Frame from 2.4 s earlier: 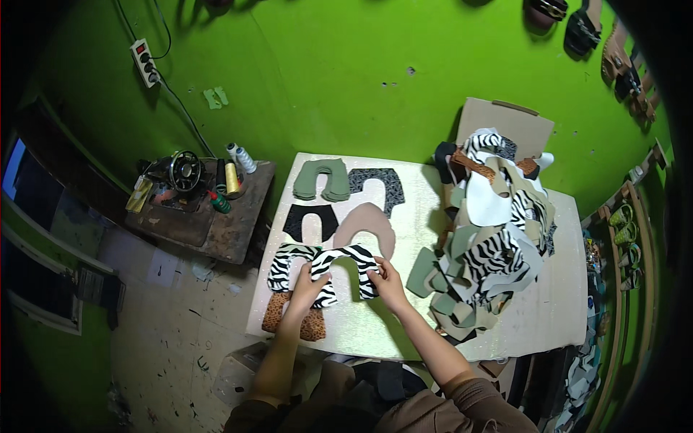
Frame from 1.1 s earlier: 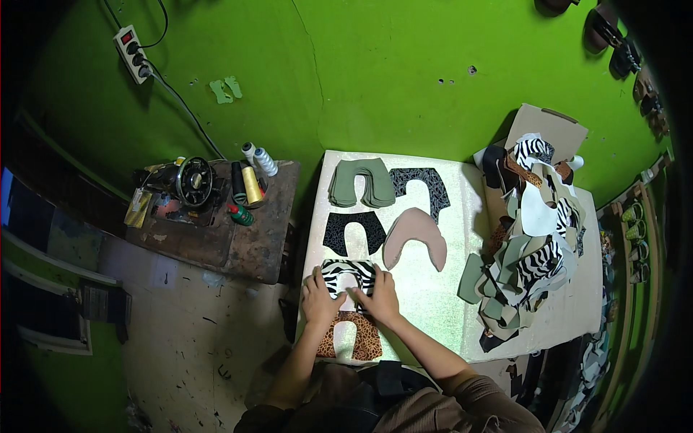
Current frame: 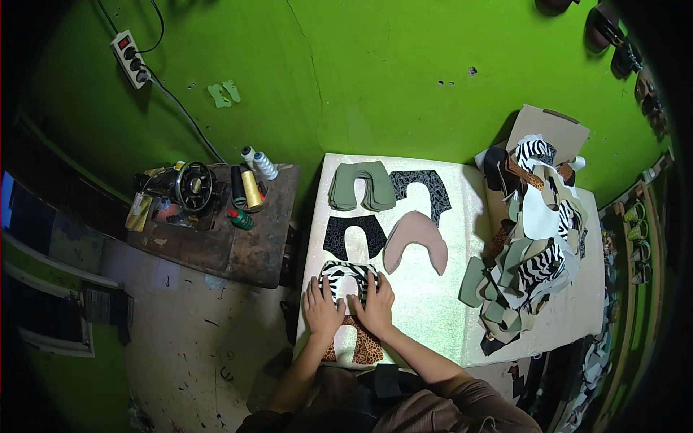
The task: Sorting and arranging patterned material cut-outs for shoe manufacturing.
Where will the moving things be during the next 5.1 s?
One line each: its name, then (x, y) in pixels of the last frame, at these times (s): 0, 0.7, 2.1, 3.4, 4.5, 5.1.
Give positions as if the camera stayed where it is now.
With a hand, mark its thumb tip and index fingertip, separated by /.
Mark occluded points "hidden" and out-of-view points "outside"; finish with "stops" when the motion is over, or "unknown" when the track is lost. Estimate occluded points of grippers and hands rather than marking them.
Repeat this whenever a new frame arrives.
zebra-print cut-out: (540, 265) (540, 265) (540, 265) (524, 257) (444, 352) (467, 375)
zebra-print cut-out with green edge: hidden hidden hidden (536, 277) (507, 348) (492, 344)
zebra-print cut-out with white backing: hidden hidden hidden (548, 250) (546, 270) (546, 270)
left hand: (339, 300)/(323, 276) (341, 277)/(341, 262) (499, 296)/(494, 292) (504, 263)/(503, 260) (441, 335)/(443, 335) (458, 352)/(478, 350)
right hand: (354, 296)/(373, 272) (355, 278)/(355, 263) (508, 302)/(508, 297) (553, 270)/(557, 260) (519, 357)/(517, 346) (508, 364)/(509, 355)

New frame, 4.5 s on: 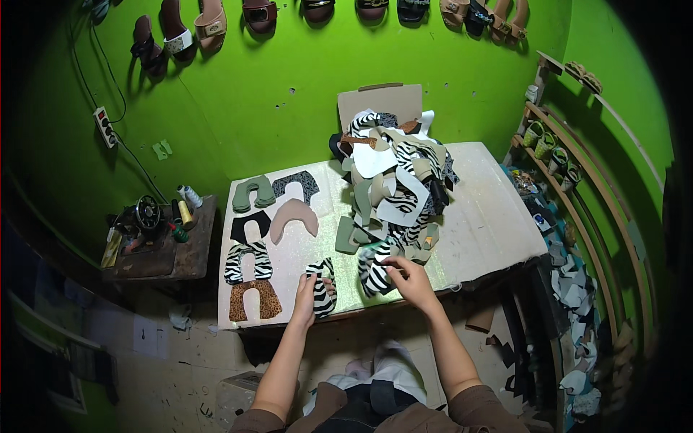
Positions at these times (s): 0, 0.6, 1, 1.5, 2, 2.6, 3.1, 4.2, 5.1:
zebra-print cut-out: (321, 286) (344, 299) (382, 309) (399, 291) hidden hidden hidden hidden hidden
zebra-print cut-out with green edge: (376, 266) (367, 272) (395, 291) (402, 286) (351, 270) (254, 257) (251, 254) (249, 253) (251, 248)
left hand: (313, 272)/(318, 274) (323, 276)/(348, 276) (391, 297)/(390, 288) (387, 294)/(389, 295) (335, 287)/(333, 281) (242, 274)/(236, 269) (242, 270)/(236, 262) (259, 277)/(238, 260) (348, 253)/(344, 245)
right hand: (389, 269)/(386, 262) (394, 287)/(391, 278) (402, 298)/(405, 269) (412, 294)/(414, 283) (368, 269)/(366, 266) (278, 275)/(280, 263) (277, 275)/(283, 260) (264, 273)/(271, 255) (351, 270)/(350, 262)

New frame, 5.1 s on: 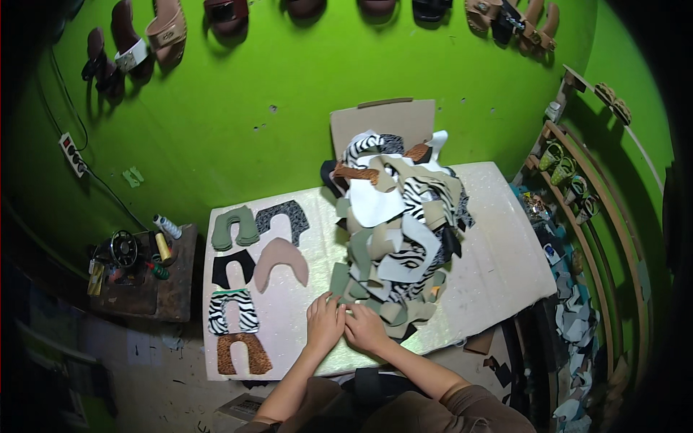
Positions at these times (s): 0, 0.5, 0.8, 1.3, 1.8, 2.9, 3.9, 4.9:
zebra-print cut-out with white backing: (412, 254) (410, 253) (404, 259) (401, 280) (375, 281) (393, 294) (356, 301) hidden
zebra-print cut-out: hidden hidden hidden (408, 253) (397, 269) (398, 279) (363, 283) (237, 300)
left hand: (342, 307)/(337, 297) (398, 294)/(402, 280) (391, 289)/(398, 270) (372, 290)/(374, 278) (356, 287)/(358, 284) (375, 285)/(374, 272) (325, 291)/(339, 298) (226, 315)/(223, 311)
right hand: (345, 325)/(344, 316) (418, 274)/(411, 259) (417, 278)/(410, 265) (417, 280)/(416, 271) (409, 264)/(409, 250) (407, 274)/(400, 260) (381, 285)/(373, 277) (260, 308)/(261, 303)

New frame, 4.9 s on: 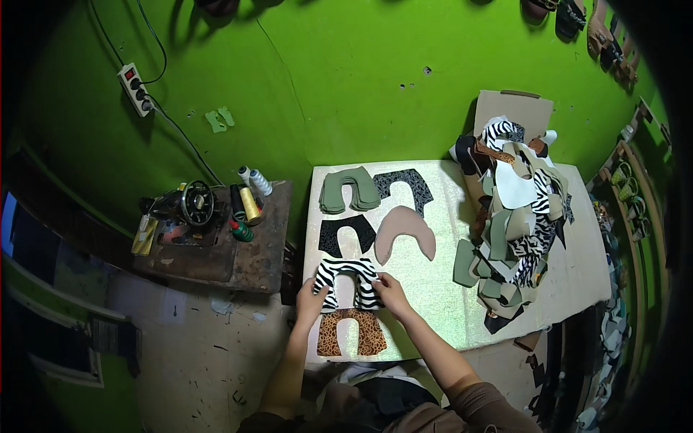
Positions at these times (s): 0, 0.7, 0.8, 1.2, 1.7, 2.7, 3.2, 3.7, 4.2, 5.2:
olive green cut-out: hidden hidden hidden hidden hidden (501, 291) (489, 288) (499, 286) (510, 282) (418, 296)
left hand: (327, 288)/(322, 283) (330, 281)/(317, 268) (330, 281)/(315, 268) (345, 294)/(323, 265) (337, 294)/(326, 265) (396, 301)/(387, 281) (481, 298)/(478, 285) (481, 300)/(475, 283) (495, 278)/(491, 271) (425, 314)/(411, 301)
right hand: (372, 282)/(370, 277) (370, 280)/(376, 270) (372, 281)/(379, 270) (354, 294)/(377, 268) (358, 296)/(377, 268) (406, 300)/(412, 281) (492, 297)/(490, 284) (512, 292)/(507, 283) (508, 290)/(508, 269) (424, 309)/(419, 288)

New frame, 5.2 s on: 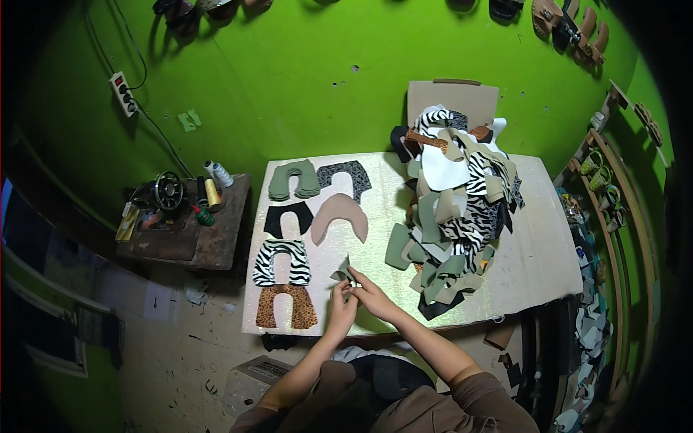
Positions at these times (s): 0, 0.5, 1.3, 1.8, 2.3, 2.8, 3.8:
olive green cut-out: (344, 273) (343, 290) (362, 288) (412, 293) (425, 300) (423, 301) (421, 283)
olive green cut-out: (446, 273) (446, 273) (432, 277) (453, 300) (467, 315) (457, 298) (429, 280)
left hand: (355, 293)/(344, 281) (342, 292)/(341, 288) (358, 272)/(366, 272) (403, 272)/(410, 270) (412, 282)/(419, 274) (417, 285)/(418, 276) (426, 281)/(421, 266)
right hand: (351, 286)/(349, 267) (352, 305)/(357, 274) (433, 286)/(428, 280) (450, 296)/(448, 286) (449, 311)/(442, 305) (449, 284)/(441, 278) (425, 273)/(424, 265)

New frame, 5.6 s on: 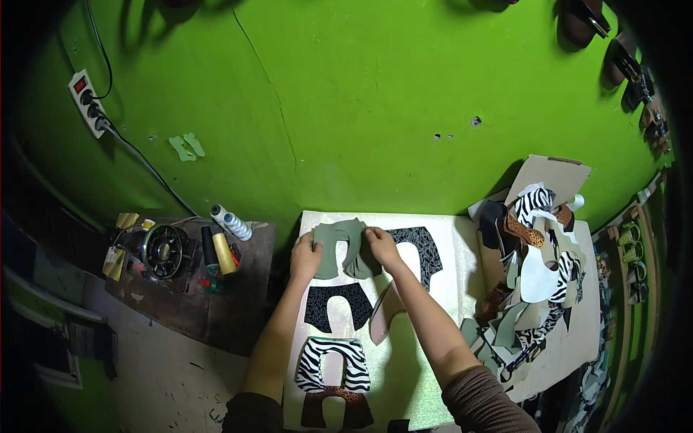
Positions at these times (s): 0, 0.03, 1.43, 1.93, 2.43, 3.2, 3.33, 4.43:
pink cut-out with white backing: (538, 277) (538, 277) (538, 277) (538, 277) (538, 277) (540, 272) (534, 278) (397, 293)
left hand: (318, 243)/(313, 239) (320, 243)/(314, 238) (339, 252)/(335, 230) (393, 337)/(397, 330) (483, 343)/(485, 338) (529, 281)/(527, 275) (524, 284)/(516, 278) (371, 303)/(366, 291)
right hand: (366, 231)/(365, 230) (367, 235)/(367, 231) (345, 249)/(350, 228) (399, 348)/(397, 337) (492, 351)/(490, 342) (554, 271)/(551, 262) (552, 272)/(548, 261) (422, 296)/(420, 284)

